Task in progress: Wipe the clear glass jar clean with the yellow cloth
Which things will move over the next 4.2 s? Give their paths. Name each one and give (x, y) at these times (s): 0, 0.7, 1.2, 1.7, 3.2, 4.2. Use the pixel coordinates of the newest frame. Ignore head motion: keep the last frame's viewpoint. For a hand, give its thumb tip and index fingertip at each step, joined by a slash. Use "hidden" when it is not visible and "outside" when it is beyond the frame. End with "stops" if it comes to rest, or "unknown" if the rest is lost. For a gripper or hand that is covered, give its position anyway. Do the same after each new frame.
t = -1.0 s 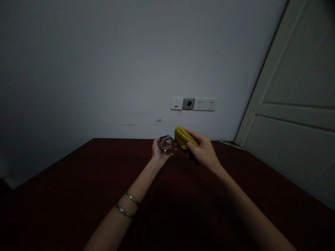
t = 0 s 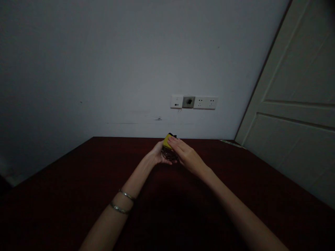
clear faceted glass jar: (169, 148) (165, 143) (168, 148) (170, 151) (164, 139) (173, 149)
yellow cloth: (169, 142) (166, 149) (180, 126) (168, 138) (173, 137) (178, 138)
right hand: (177, 153)/(166, 141) (182, 158)/(163, 153) (192, 138)/(178, 128) (176, 150)/(165, 142) (183, 151)/(169, 141) (178, 144)/(174, 131)

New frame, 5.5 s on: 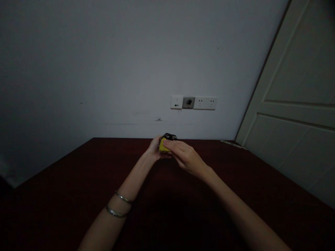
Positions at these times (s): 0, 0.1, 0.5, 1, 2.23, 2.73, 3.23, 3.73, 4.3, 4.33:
clear faceted glass jar: hidden hidden (165, 139) (168, 147) (165, 145) (171, 151) (161, 142) (166, 151) (162, 143) (161, 143)
yellow cloth: (164, 146) (163, 146) (165, 147) (179, 133) (175, 137) (170, 137) (165, 148) (172, 141) (170, 142) (169, 142)
right hand: (172, 154)/(163, 145) (173, 154)/(162, 147) (174, 154)/(163, 149) (185, 142)/(177, 130) (179, 144)/(172, 135) (177, 149)/(168, 139) (178, 156)/(163, 152) (181, 151)/(169, 144) stops

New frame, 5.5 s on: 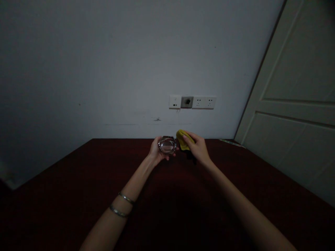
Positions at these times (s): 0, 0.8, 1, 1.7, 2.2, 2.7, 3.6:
clear faceted glass jar: (167, 146) (171, 149) (172, 151) (168, 152) (170, 153) (176, 149) (166, 148)
yellow cloth: (184, 140) (183, 142) (181, 143) (178, 147) (178, 146) (185, 140) (183, 139)
left hand: (164, 138)/(175, 139) (168, 137)/(174, 137) (168, 138)/(174, 136) (167, 136)/(177, 141) (166, 137)/(177, 142) (170, 141)/(179, 142) (161, 140)/(171, 149)
right hand: (183, 136)/(181, 132) (181, 137)/(180, 135) (178, 139)/(177, 137) (175, 156)/(170, 138) (172, 152)/(170, 141) (177, 140)/(181, 136) (186, 138)/(180, 138)

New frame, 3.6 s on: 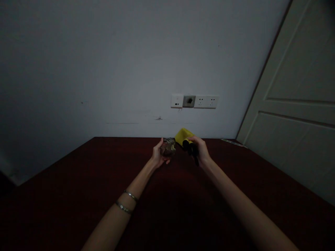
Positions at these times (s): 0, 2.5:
yellow cloth: (185, 138) (174, 145)
right hand: (188, 137)/(182, 137) (171, 152)/(166, 144)

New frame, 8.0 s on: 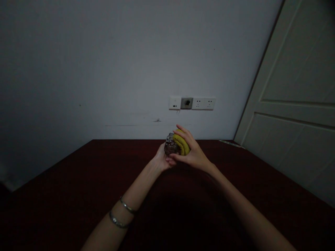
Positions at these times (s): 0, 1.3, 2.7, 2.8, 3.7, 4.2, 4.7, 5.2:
yellow cloth: (182, 143) (186, 146) (186, 141) (188, 147) (182, 141) (182, 143) (183, 139) (186, 145)
left hand: (172, 140)/(175, 148) (179, 158)/(177, 140) (186, 160)/(178, 137) (187, 161)/(178, 137) (185, 155)/(176, 139) (184, 156)/(177, 141) (184, 155)/(177, 140) (179, 147)/(178, 138)
right hand: (172, 156)/(173, 132) (178, 141)/(177, 132) (181, 139)/(176, 132) (183, 136)/(178, 132) (177, 148)/(172, 139) (179, 150)/(173, 143) (181, 146)/(175, 139) (180, 148)/(179, 128)

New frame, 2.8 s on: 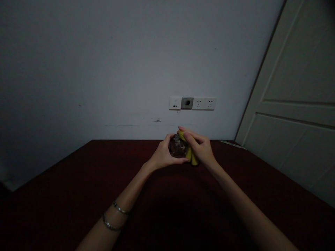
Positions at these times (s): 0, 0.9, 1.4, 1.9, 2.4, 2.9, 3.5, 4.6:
yellow cloth: (189, 146) (182, 140) (183, 142) (184, 138) (187, 145) (189, 142) (185, 146) (183, 140)
left hand: (188, 161)/(179, 136) (185, 155)/(176, 138) (185, 155)/(177, 141) (184, 154)/(177, 139) (179, 146)/(179, 138) (178, 148)/(179, 139) (184, 155)/(176, 140) (183, 155)/(177, 135)
right hand: (183, 134)/(178, 131) (178, 147)/(172, 138) (180, 150)/(174, 142) (181, 145)/(176, 138) (180, 147)/(180, 126) (177, 153)/(182, 128) (178, 142)/(180, 128) (178, 144)/(173, 136)

